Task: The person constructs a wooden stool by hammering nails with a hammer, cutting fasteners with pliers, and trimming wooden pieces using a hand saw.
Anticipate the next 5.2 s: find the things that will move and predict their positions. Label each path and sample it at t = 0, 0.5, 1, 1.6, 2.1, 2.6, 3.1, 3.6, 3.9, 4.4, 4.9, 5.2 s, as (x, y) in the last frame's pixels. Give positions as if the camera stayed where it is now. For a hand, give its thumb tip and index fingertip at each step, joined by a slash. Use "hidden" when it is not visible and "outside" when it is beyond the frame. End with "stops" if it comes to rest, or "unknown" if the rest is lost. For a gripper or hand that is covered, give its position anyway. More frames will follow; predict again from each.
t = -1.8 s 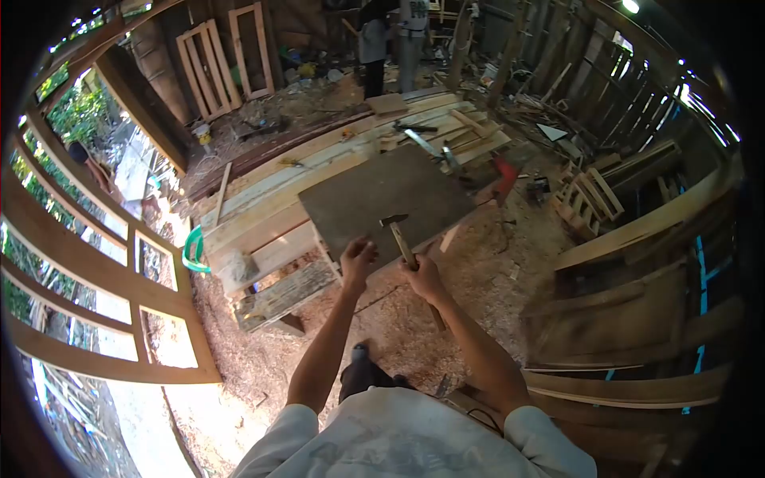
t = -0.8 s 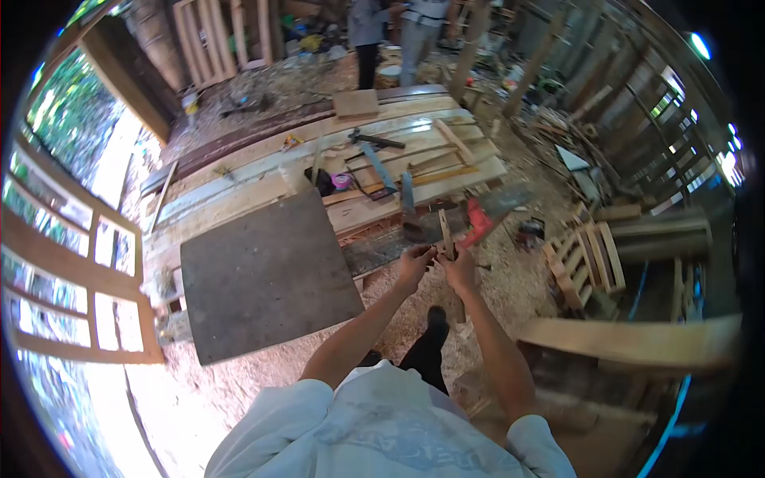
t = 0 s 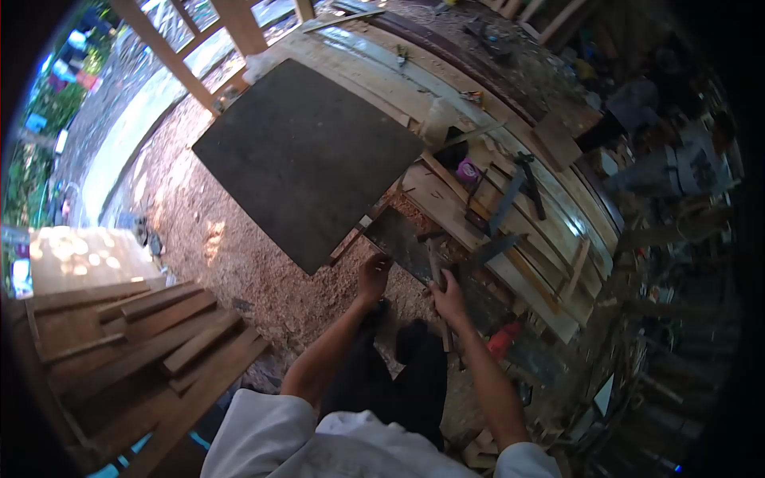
wooden-handled hammer: (436, 270) (424, 258) (392, 234) (393, 237) (391, 228) (395, 238) (387, 235) (390, 227) (394, 231) (392, 228) (388, 239) (389, 236)
left hand: (391, 263)/(389, 258) (370, 243)/(368, 241) (362, 239)/(361, 236) (362, 235)/(361, 229) (361, 238)/(360, 231) (360, 237)/(361, 229) (359, 236)/(360, 229) (361, 236)/(360, 232) stops
right hand: (430, 283)/(435, 277) (426, 272)/(429, 263) (400, 253)/(405, 246) (401, 251)/(406, 245) (400, 248)/(404, 242) (402, 250)/(408, 248) (398, 249)/(403, 245) (400, 244)/(405, 241) (402, 245)/(409, 241) (400, 246)/(406, 244) (402, 253)/(407, 247) (403, 253)/(407, 246)

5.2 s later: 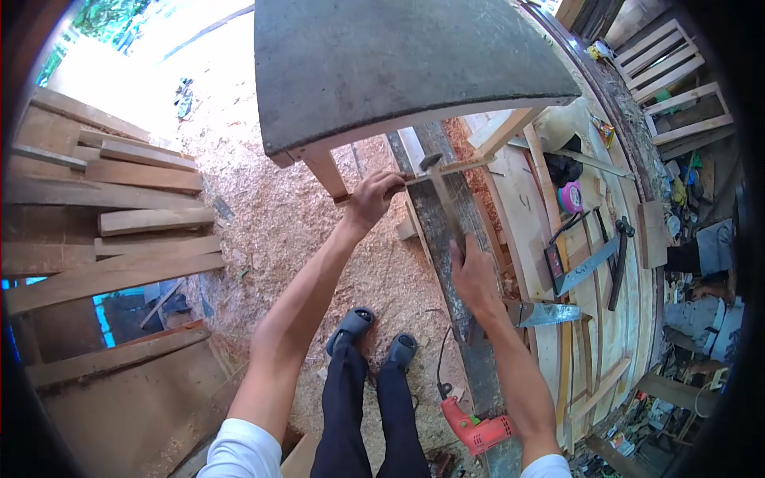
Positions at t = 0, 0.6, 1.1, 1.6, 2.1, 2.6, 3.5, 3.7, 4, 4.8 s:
wooden-handled hammer: (447, 209) (566, 333) hidden (683, 357) (671, 418) (507, 339) (499, 281) (496, 280) (499, 277) (522, 273)
small metal nail: (409, 178) (465, 353) (567, 435) (563, 436) hidden hidden (477, 245) stops
left hand: (402, 188)/(401, 181) (455, 353)/(458, 332) (570, 453)/(576, 398) (560, 454)/(558, 422) (527, 392)/(535, 364) (477, 267)/(479, 259) (470, 252)/(474, 244) (468, 250)/(475, 244) (469, 251)/(475, 245) (475, 252)/(479, 244)
right hand: (454, 246)/(463, 240) (529, 390)/(534, 380) outside/(643, 450) (607, 452)/(632, 409) (649, 454)/(639, 434) (495, 356)/(491, 353) (489, 302)/(489, 311) (487, 302)/(490, 311) (489, 301)/(493, 308) (512, 292)/(510, 298)

